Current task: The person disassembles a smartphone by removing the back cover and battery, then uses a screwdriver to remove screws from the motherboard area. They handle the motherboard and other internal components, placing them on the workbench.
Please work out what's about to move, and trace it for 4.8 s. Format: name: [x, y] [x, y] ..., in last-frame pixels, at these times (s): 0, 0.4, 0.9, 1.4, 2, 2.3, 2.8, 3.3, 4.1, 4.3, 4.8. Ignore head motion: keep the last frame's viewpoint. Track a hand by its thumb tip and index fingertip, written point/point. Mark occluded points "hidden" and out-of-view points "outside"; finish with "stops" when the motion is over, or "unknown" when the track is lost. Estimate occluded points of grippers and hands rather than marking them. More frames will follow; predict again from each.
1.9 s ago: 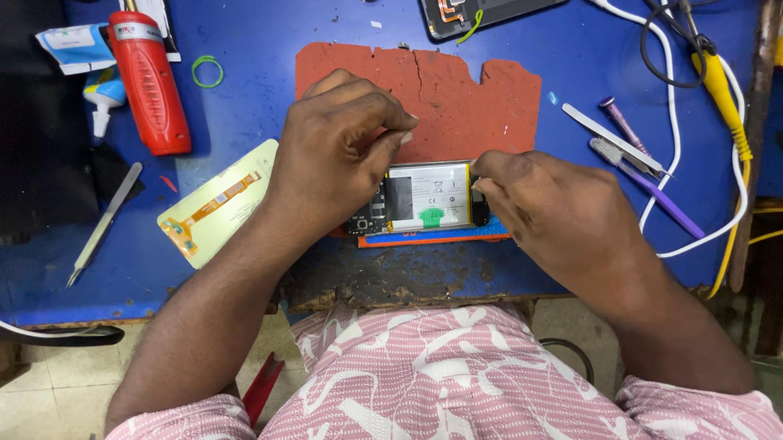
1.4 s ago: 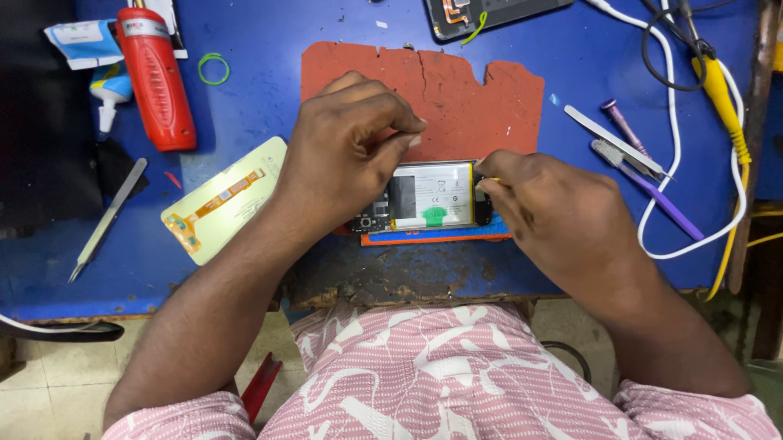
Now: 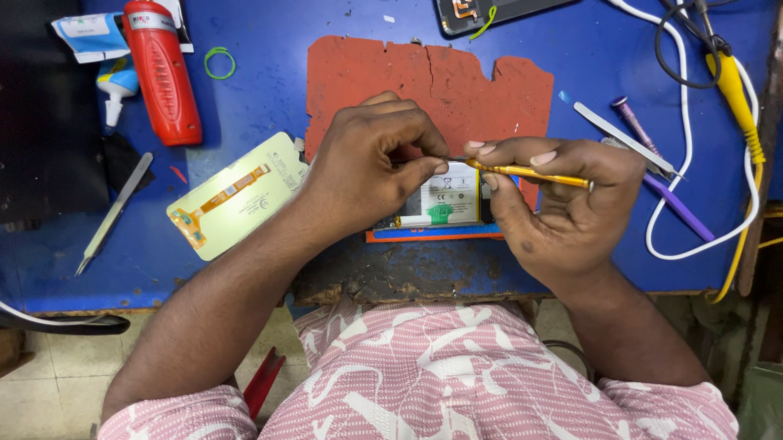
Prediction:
gold precision screwdriver: [529, 172] [573, 164] [581, 159] [581, 160] [489, 187] [476, 204] [429, 239] [419, 239] [400, 240] stops
opened smartphone with exposed battery: [426, 196] [426, 195] [407, 199] [421, 199] [427, 198] [427, 198] [427, 198] [428, 194] [441, 192] stops
left hand: [444, 167]/[434, 157] [426, 153]/[416, 143] [337, 171]/[336, 167] [357, 180]/[354, 177] [358, 136]/[355, 135] [345, 130]/[357, 125] [346, 128]/[359, 123] [394, 179]/[396, 171] [405, 194]/[408, 184] stops
right hand: [497, 176]/[553, 157] [535, 164]/[607, 157] [546, 162]/[622, 149] [539, 166]/[603, 141] [470, 184]/[511, 166] [456, 202]/[484, 182] [432, 245]/[437, 233] [405, 263]/[404, 251] [401, 264]/[400, 244] stops

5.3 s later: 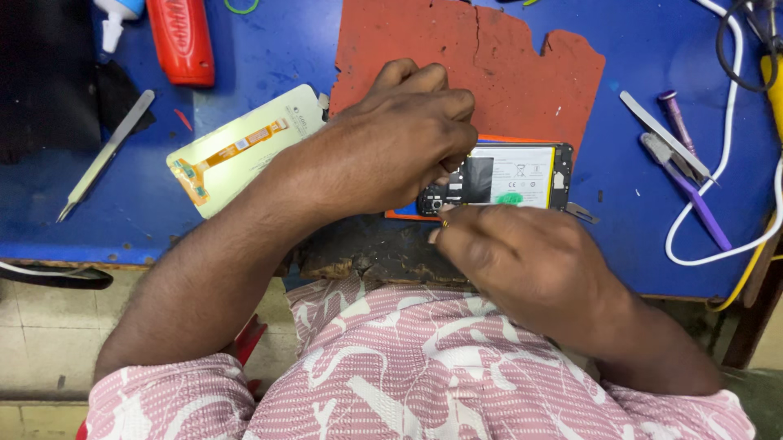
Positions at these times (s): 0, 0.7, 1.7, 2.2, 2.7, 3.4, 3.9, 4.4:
gold precision screwdriver: [444, 222] hidden [529, 214] [544, 196] [531, 180] [529, 183] [531, 192] [608, 182]
left hand: [442, 171]/[446, 164] [442, 169]/[440, 164] [426, 144]/[433, 138] [391, 81]/[403, 74] [383, 64]/[393, 57] unknown
right hand: [445, 250]/[449, 236] [451, 241]/[462, 217] [502, 218]/[544, 193] [523, 196]/[572, 175] [514, 177]/[555, 154] [509, 181]/[549, 161] [506, 191]/[555, 172] [566, 172]/[621, 161]

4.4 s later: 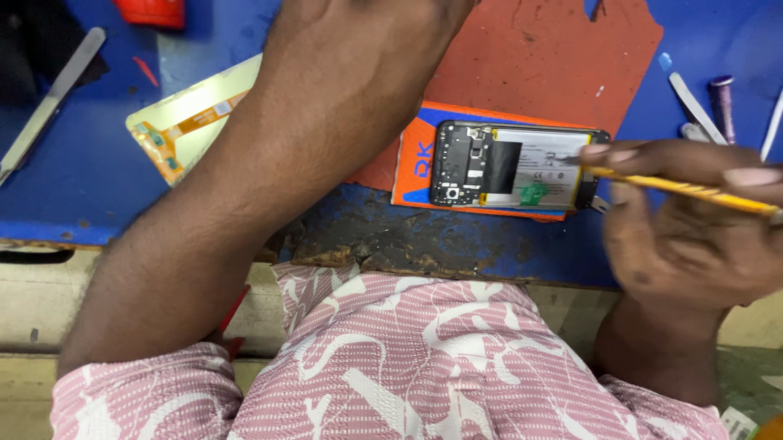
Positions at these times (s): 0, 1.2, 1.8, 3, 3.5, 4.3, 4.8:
gold precision screwdriver: [673, 186] [667, 148] [718, 132] [658, 158] [666, 174] [658, 180] [678, 167]
opened smartphone with exposed battery: [519, 166] [511, 158] [509, 158] [520, 162] [523, 161] [521, 163] [501, 162]
right hand: [618, 167]/[698, 163] [629, 140]/[716, 125] [659, 132]/[772, 106] [632, 159]/[714, 145] [633, 173]/[725, 173] [621, 179]/[721, 184] [652, 161]/[738, 160]

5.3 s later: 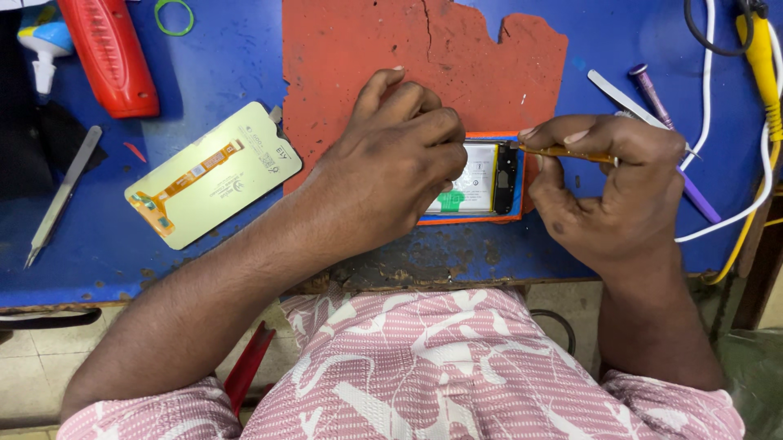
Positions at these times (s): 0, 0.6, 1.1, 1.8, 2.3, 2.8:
gold precision screwdriver: [565, 153] [523, 150] [540, 145] stops
right hand: [547, 148]/[589, 136] [528, 153]/[557, 138] [522, 155]/[549, 127] [517, 157]/[545, 129] [511, 152]/[544, 127] [519, 156]/[544, 124]

